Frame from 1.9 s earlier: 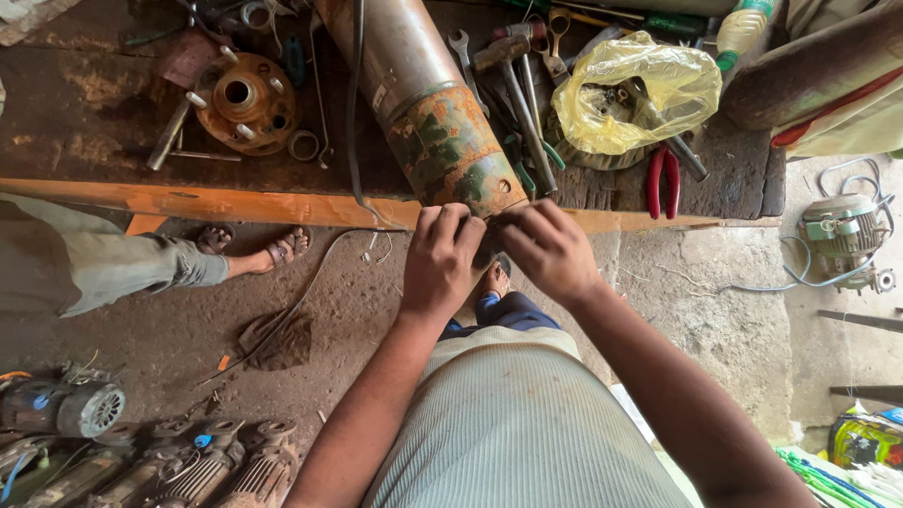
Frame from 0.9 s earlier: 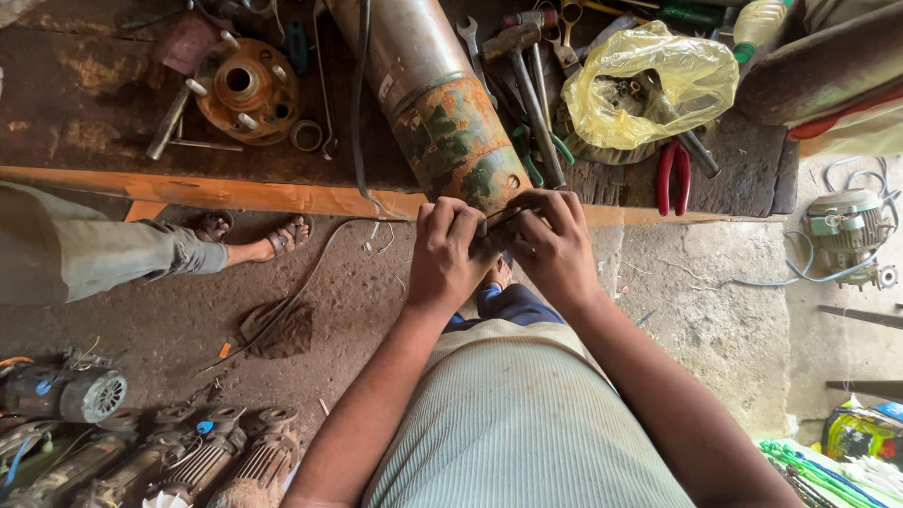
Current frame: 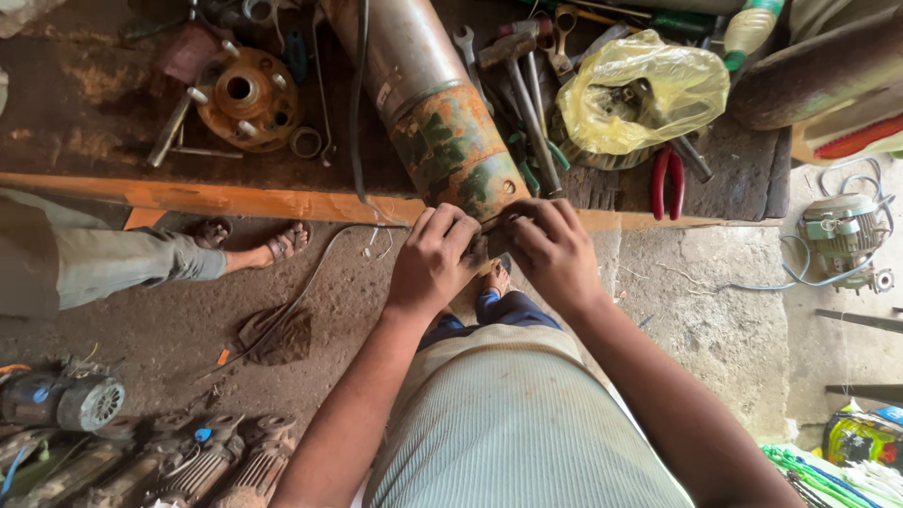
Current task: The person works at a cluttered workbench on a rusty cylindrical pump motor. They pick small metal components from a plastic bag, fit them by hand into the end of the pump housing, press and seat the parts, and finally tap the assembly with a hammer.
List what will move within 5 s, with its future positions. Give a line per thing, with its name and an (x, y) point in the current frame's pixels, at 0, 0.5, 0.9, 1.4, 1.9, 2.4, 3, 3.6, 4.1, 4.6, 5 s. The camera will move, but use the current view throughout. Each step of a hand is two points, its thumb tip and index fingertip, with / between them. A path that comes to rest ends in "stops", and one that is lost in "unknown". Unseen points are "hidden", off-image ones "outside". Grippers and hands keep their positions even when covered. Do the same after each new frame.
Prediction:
yellow plastic bag of metal parts: (642, 93) (642, 93) (642, 93) (642, 93) (579, 132) (565, 137) (562, 132) (584, 116) (579, 113) (579, 98) (601, 112)
small dark metal fastener: hidden hidden hidden hidden hidden hidden hidden hidden hidden (374, 212) (411, 230)
left hand: (478, 242)/(473, 229) (473, 246)/(468, 229) (468, 251)/(460, 237) (510, 226)/(508, 208) (545, 176)/(518, 134) (513, 180)/(502, 131) (491, 174)/(489, 127) (508, 160)/(516, 101) (521, 147)/(524, 101) (397, 190)/(384, 160) (433, 210)/(425, 187)
right hand: (505, 241)/(505, 225) (503, 250)/(500, 230) (493, 255)/(490, 235) (580, 181)/(597, 129) (532, 242)/(533, 210) (557, 175)/(559, 161) (548, 178)/(552, 167) (574, 121)/(565, 112) (550, 102)/(550, 104) (550, 82)/(550, 82) (555, 72)/(553, 73)

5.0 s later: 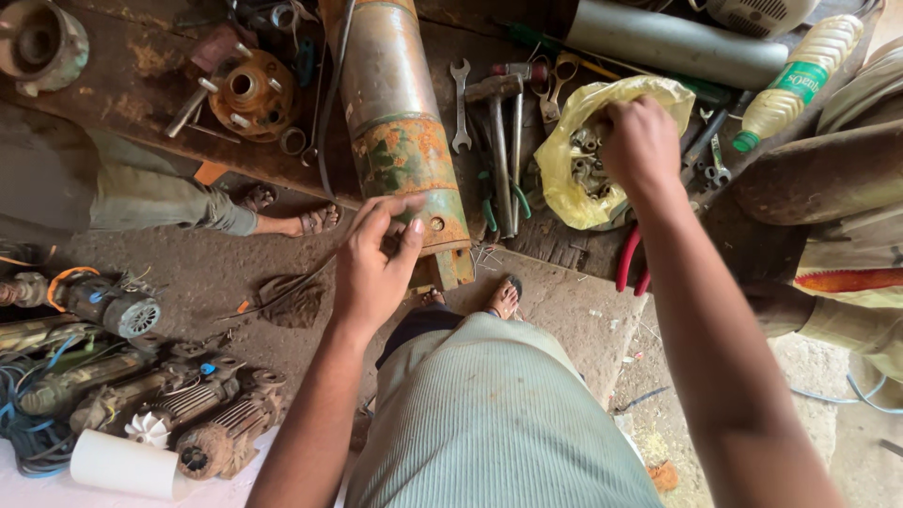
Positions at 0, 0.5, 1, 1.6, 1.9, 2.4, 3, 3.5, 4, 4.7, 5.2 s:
small metal nut: hidden (523, 246) (504, 268) hidden hidden hidden hidden hidden hidden hidden hidden
small dark metal fastener: (394, 238) (447, 244) hidden hidden hidden hidden hidden hidden hidden hidden hidden
left hand: (418, 224)/(417, 201) (469, 240)/(474, 220) (496, 276)/(492, 265) (466, 241)/(478, 230) (464, 246)/(486, 222) (447, 255)/(479, 228) (446, 252)/(482, 205) (452, 247)/(476, 214) (447, 249)/(479, 221) stops
right hand: (599, 113)/(598, 114) (541, 260)/(537, 241) (507, 281)/(512, 268) (468, 256)/(470, 253) (463, 257)/(468, 254) (463, 256)/(469, 245) (462, 254)/(469, 241) (464, 251)/(473, 247) (454, 252)/(466, 246) (462, 259)/(474, 251) (462, 258)/(476, 254)

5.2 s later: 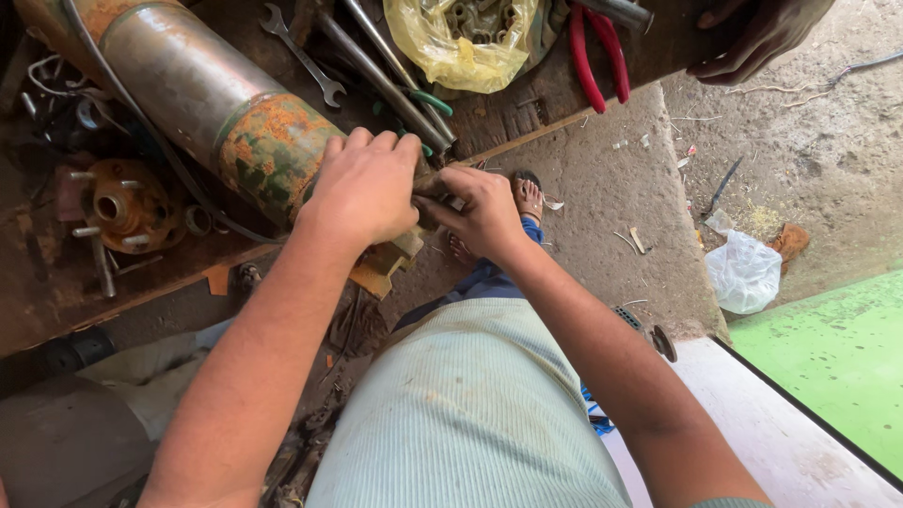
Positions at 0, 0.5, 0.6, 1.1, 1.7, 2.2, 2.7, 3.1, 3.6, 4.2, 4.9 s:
rusty cylindrical pump motor: (214, 97) (214, 97) (214, 97) (214, 97) (214, 97) (214, 97) (234, 88) (277, 59) (298, 31) (321, 31) (297, 40)
small dark metal fastener: hidden hidden hidden hidden (339, 345) (369, 287) hidden hidden hidden hidden hidden
left hand: (404, 211)/(405, 157) (413, 206)/(416, 166) (417, 210)/(418, 166) (440, 195)/(447, 154) (352, 325)/(345, 317) (377, 269)/(355, 252) (477, 241)/(414, 166) (500, 217)/(477, 124) (497, 152)/(503, 88) (495, 155)/(501, 109) (466, 210)/(429, 163)
right hand: (423, 205)/(433, 191) (426, 208)/(435, 188) (442, 211)/(447, 192) outside outside (555, 30)/(541, 8) (523, 178)/(518, 173) (536, 165)/(533, 157) (544, 145)/(541, 141) (522, 214)/(520, 210) (495, 199)/(485, 187)

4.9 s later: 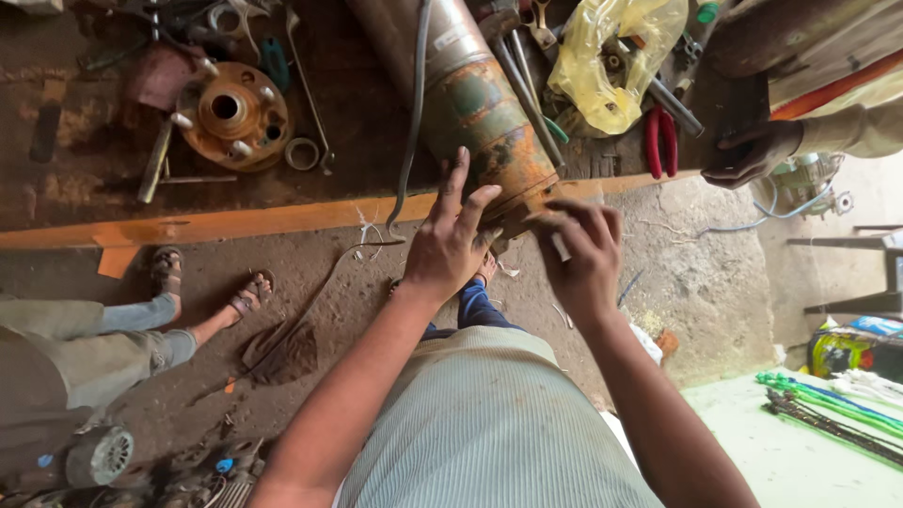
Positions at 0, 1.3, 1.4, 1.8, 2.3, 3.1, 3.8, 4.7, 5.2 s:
left hand: (498, 236)/(494, 187) (509, 219)/(511, 180) (512, 219)/(510, 179) (512, 224)/(513, 186) (516, 226)/(511, 186) (514, 234)/(514, 188) (514, 228)/(513, 187) (512, 222)/(516, 186) (511, 221)/(512, 188)

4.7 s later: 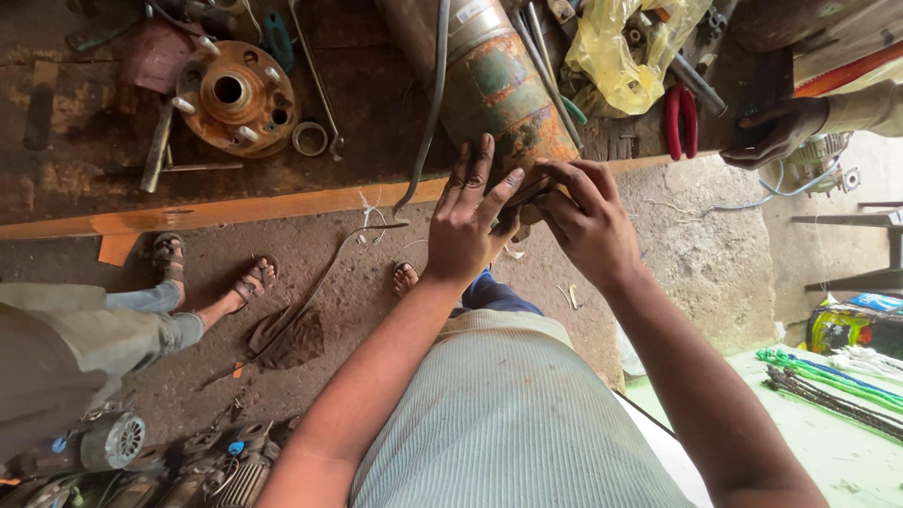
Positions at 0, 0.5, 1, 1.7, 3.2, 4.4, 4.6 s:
left hand: (517, 206)/(522, 168) (517, 205)/(518, 170) (524, 207)/(519, 174) (519, 206)/(516, 168) (423, 256)/(405, 219) (410, 263)/(397, 215) (410, 269)/(397, 220)
right hand: (541, 210)/(544, 201) (540, 211)/(541, 198) (540, 211)/(549, 206) (533, 210)/(539, 199) (593, 76)/(587, 68) (600, 190)/(584, 192) (606, 197)/(596, 200)

